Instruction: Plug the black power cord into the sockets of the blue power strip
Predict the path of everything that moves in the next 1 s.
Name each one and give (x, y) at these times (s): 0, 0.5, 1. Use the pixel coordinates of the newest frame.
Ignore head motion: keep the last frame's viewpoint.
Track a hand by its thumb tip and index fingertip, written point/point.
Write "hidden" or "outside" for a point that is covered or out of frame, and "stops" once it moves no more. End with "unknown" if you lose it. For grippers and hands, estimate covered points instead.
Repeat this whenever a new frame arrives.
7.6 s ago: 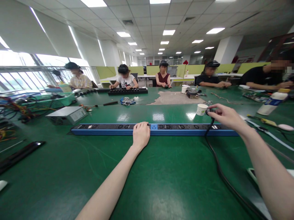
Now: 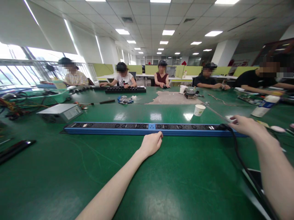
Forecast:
black power cord: (223, 126) (234, 115) (237, 125)
right hand: (227, 124)/(230, 121) (232, 116)/(235, 113) (238, 126)/(238, 124)

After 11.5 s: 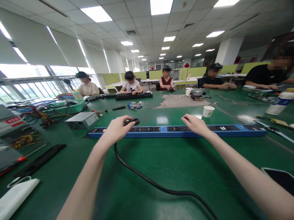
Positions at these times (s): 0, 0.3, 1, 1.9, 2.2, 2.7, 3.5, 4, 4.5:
black power cord: (131, 122) (123, 124) (110, 128) (111, 129) (108, 121) (115, 126) (113, 124) (114, 126) (117, 126)
right hand: (183, 118)/(183, 120) (191, 127)/(190, 128) stops

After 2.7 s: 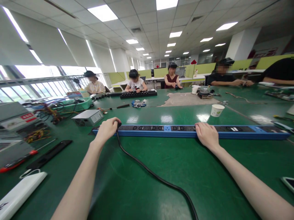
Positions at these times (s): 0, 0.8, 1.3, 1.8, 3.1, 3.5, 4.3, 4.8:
black power cord: (118, 124) (115, 122) (117, 123) (120, 123) (121, 123) (121, 123) (121, 123) (126, 125)
left hand: (116, 122)/(121, 122) (121, 120)/(118, 121) (121, 122)/(118, 123) (125, 120)/(120, 122) (125, 122)/(122, 122) (125, 122)/(122, 123) (125, 121)/(122, 122) (129, 122)/(125, 123)

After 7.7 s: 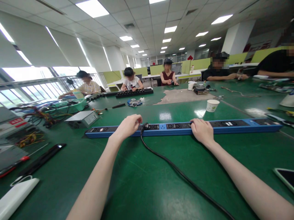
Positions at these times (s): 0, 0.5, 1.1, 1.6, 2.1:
black power cord: (145, 127) (144, 126) (136, 124) (139, 125) (140, 127)
left hand: (137, 123)/(142, 123) (147, 128)/(145, 126) (140, 124)/(135, 124) (141, 126)/(138, 124) (142, 127)/(140, 125)

